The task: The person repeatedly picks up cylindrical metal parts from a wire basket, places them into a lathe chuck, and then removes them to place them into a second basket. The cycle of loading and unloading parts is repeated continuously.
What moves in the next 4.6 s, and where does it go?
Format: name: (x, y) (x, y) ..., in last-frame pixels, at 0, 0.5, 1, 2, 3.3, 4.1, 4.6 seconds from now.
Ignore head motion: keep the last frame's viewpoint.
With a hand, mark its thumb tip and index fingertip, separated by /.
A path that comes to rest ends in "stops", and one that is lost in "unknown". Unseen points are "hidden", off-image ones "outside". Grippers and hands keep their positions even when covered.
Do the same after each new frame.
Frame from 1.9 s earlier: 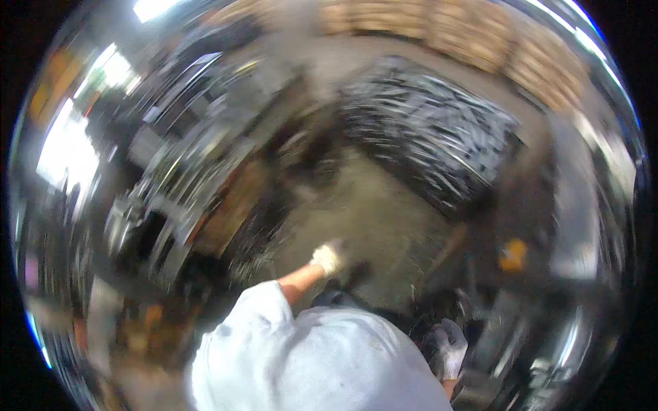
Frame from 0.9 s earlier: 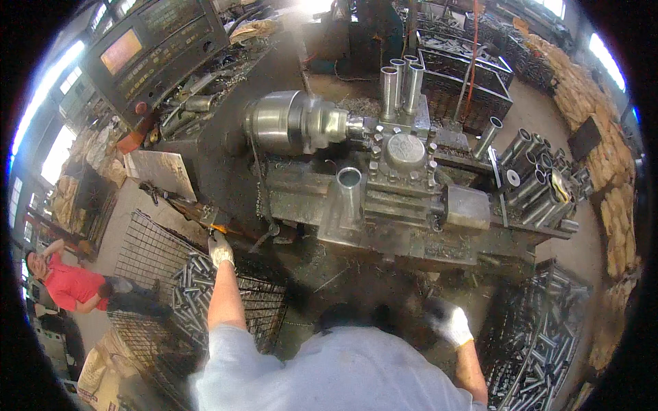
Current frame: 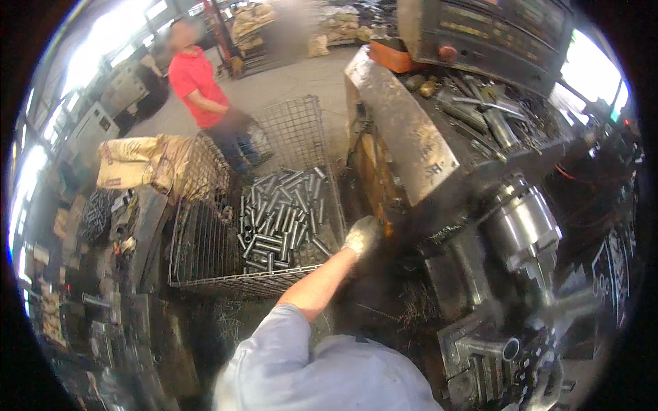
flared steel tube: (539, 299) (539, 299) (539, 299) (539, 299) (539, 299) (539, 261) (535, 264)
left hand: (378, 222)/(377, 226) (389, 219)/(385, 221) (391, 217)/(388, 219) (431, 270)/(428, 261) (474, 297)/(487, 288) (518, 225)/(531, 206) (515, 238)/(531, 216)
right hand: (547, 371)/(560, 359) (552, 334)/(558, 326) (551, 331)/(560, 321) (541, 296)/(545, 294) (576, 249)/(579, 252) (524, 283)/(528, 270) (520, 278)/(523, 266)

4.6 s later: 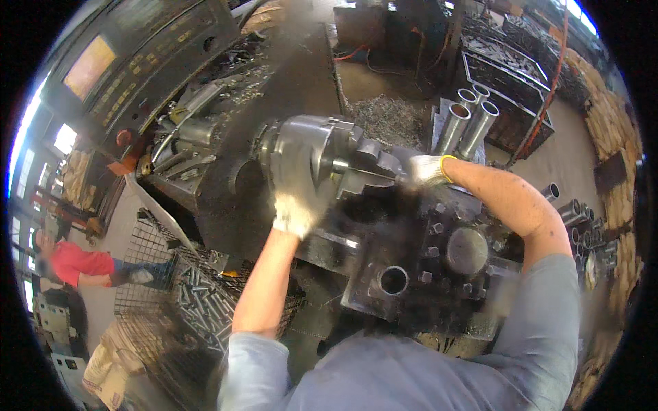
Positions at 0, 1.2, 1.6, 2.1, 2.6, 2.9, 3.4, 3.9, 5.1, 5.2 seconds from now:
flared steel tube: (396, 173) (418, 178) (418, 266) (353, 301) (442, 320) (436, 322) stops
flared steel tube: (392, 281) (392, 281) (392, 281) (392, 281) (392, 281) (381, 257) (308, 288) (330, 301) (409, 174) (408, 169)
split metal sleeve half: hidden hidden hidden (375, 295) (368, 298) (366, 301) (362, 282) (383, 317) hidden hidden
split metal sleeve half: hidden hidden hidden hidden (341, 289) (326, 285) (300, 276) hidden hidden hidden
left hand: (328, 185)/(314, 145) (401, 279)/(397, 251) (364, 318)/(360, 284) (350, 287)/(356, 280) (367, 294)/(361, 264) (387, 264)/(376, 232) (282, 250)/(322, 251) (364, 241)/(379, 244) (245, 269)/(247, 267) (241, 268)/(243, 267)
right hand: (403, 194)/(397, 177) (442, 192)/(446, 178) (428, 318)/(454, 275) (356, 331)/(363, 321) (418, 317)/(424, 311) (398, 340)/(408, 328) (360, 295)/(368, 290) (364, 342)/(375, 274) (414, 195)/(422, 177) (417, 197)/(428, 183)

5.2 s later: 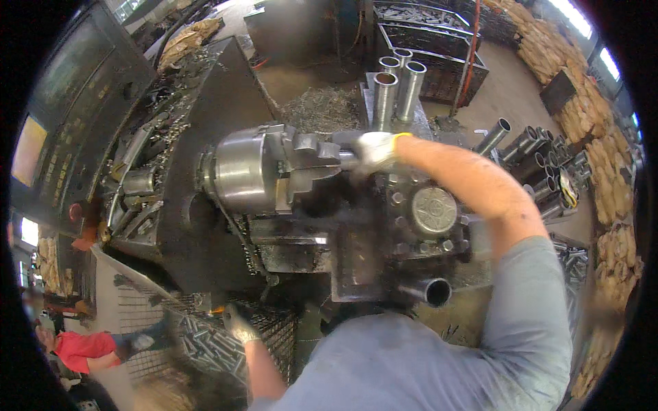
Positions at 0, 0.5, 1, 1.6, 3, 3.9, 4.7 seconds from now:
flared steel tube: (425, 291) (425, 291) (425, 291) (425, 291) outside outside outside
flared steel tube: (347, 157) (349, 159) (345, 160) (347, 171) hidden hidden hidden
left hand: (227, 304)/(229, 303) (205, 317)/(218, 320) (212, 311)/(218, 309) (113, 194)/(95, 180) outside outside outside
right hand: (365, 181)/(372, 164) (358, 181)/(344, 149) (357, 182)/(360, 160) (492, 238)/(493, 225) outside/(314, 406) outside outside

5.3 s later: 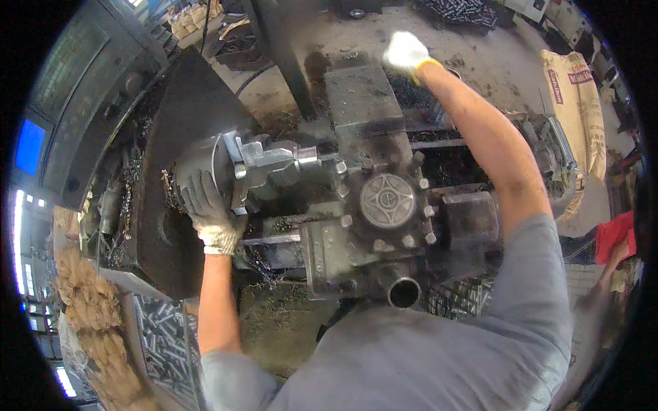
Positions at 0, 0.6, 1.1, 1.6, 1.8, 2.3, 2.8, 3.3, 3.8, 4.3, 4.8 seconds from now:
flared steel tube: (399, 287) (399, 287) (399, 287) (399, 287) (399, 287) (399, 287) (399, 287) (399, 279) (283, 282) (262, 257) (321, 146)
machined steel tube: (306, 157) (306, 157) (295, 165) (303, 130) (271, 284) (349, 291) (498, 333) hidden hidden hidden hidden
split steel bushing half: hidden hidden hidden hidden hidden hidden (346, 272) (346, 272) (335, 254) (304, 272) hidden
split steel bushing half: hidden hidden hidden hidden hidden (322, 286) (277, 290) (313, 312) (275, 279) hidden hidden
left hand: (237, 195)/(205, 172) (226, 177)/(204, 145) (225, 173)/(199, 141) (234, 177)/(199, 144) (273, 261)/(266, 221) (302, 271)/(327, 262) (265, 269)/(277, 255) (292, 288)/(318, 290) (265, 252)/(288, 256) (284, 241)/(288, 217) (244, 302)/(249, 301)
right hand: (376, 62)/(384, 56) (360, 67)/(368, 58) (321, 169)/(320, 164) (371, 144)/(372, 111) (326, 286)/(328, 234) (364, 319)/(378, 308) (497, 339)/(499, 343) (383, 292)/(399, 261) (336, 270)/(345, 255) (298, 295)/(291, 235) (346, 161)/(340, 141)

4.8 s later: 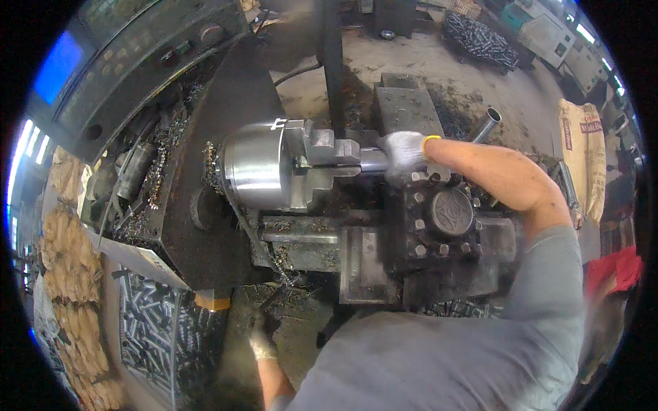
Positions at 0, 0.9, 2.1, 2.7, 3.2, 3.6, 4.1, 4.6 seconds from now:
left hand: (258, 310)/(262, 309) (198, 309)/(191, 306) outside outside outside outside outside outside
right hand: (393, 178)/(386, 157) (409, 163)/(402, 132) (302, 385)/(296, 377) outside outside unknown

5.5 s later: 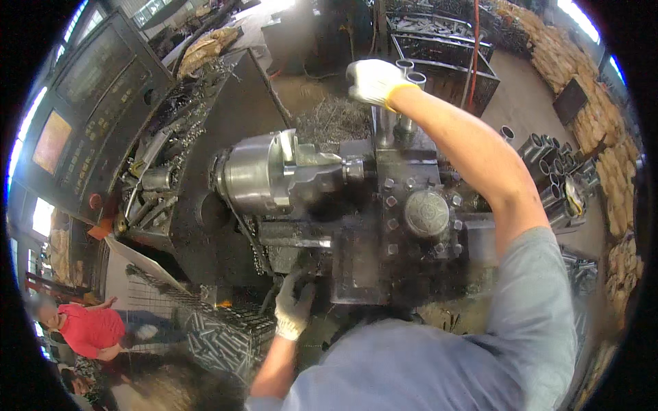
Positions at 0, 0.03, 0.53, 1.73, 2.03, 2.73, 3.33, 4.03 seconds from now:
flared steel tube: (353, 169) (353, 169) hidden (351, 179) (364, 170) (349, 297) (412, 298) (437, 279)
steel tube with rusty bore: (386, 121) (386, 118) (343, 96) (359, 269) (367, 259) (369, 264) (369, 264) (307, 283)
split metal sleeve half: hidden hidden hidden hidden hidden hidden (331, 317) (296, 282)
left hand: (307, 288)/(303, 278) (307, 287)/(304, 277) (350, 150)/(324, 121) (376, 277)/(367, 258) (378, 272)/(360, 246) (337, 281)/(353, 279) (333, 291)/(336, 281) (272, 255)/(302, 247)
right hand: (351, 90)/(358, 83) (360, 88)/(368, 80) (351, 110)/(344, 92) (360, 188)/(362, 188) (389, 184)/(393, 168) (345, 319)/(348, 312) (388, 315)/(397, 292) (356, 295)/(363, 283)

